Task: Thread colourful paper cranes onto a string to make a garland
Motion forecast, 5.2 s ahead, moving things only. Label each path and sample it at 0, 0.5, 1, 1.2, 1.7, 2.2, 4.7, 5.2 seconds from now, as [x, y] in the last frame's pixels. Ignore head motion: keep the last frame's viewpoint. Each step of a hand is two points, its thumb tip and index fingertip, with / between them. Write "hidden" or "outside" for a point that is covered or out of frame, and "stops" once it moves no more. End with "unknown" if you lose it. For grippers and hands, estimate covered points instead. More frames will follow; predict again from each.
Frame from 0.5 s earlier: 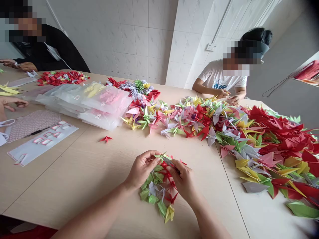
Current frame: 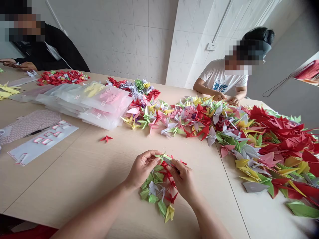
light green paper crane: [161, 157] [162, 157] [162, 156] [162, 156] [162, 157] [160, 154] [111, 146] [112, 147]
small metal tweezers: [169, 161] [170, 161] [170, 161] [170, 161] [175, 158] [181, 152] [197, 149] [194, 148]
left hand: [160, 159]/[162, 155] [160, 159]/[162, 155] [160, 159]/[162, 155] [160, 159]/[162, 155] [159, 158]/[162, 154] [156, 154]/[157, 150] [108, 143]/[103, 141] unknown
right hand: [169, 166]/[167, 166] [169, 166]/[166, 167] [170, 166]/[167, 168] [169, 166]/[167, 168] [174, 162]/[172, 162] [180, 157]/[177, 155] [196, 150]/[192, 154] [194, 150]/[191, 156]

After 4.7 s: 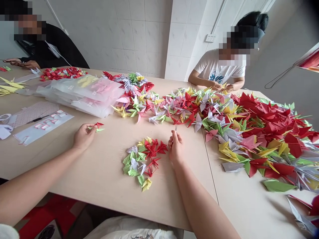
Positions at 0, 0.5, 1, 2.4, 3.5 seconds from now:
small metal tweezers: [176, 131] [173, 130] [179, 131] [182, 132] [182, 132]
small bunch of colourful paper cranes: [144, 161] [144, 161] [144, 161] [157, 152] [157, 152]

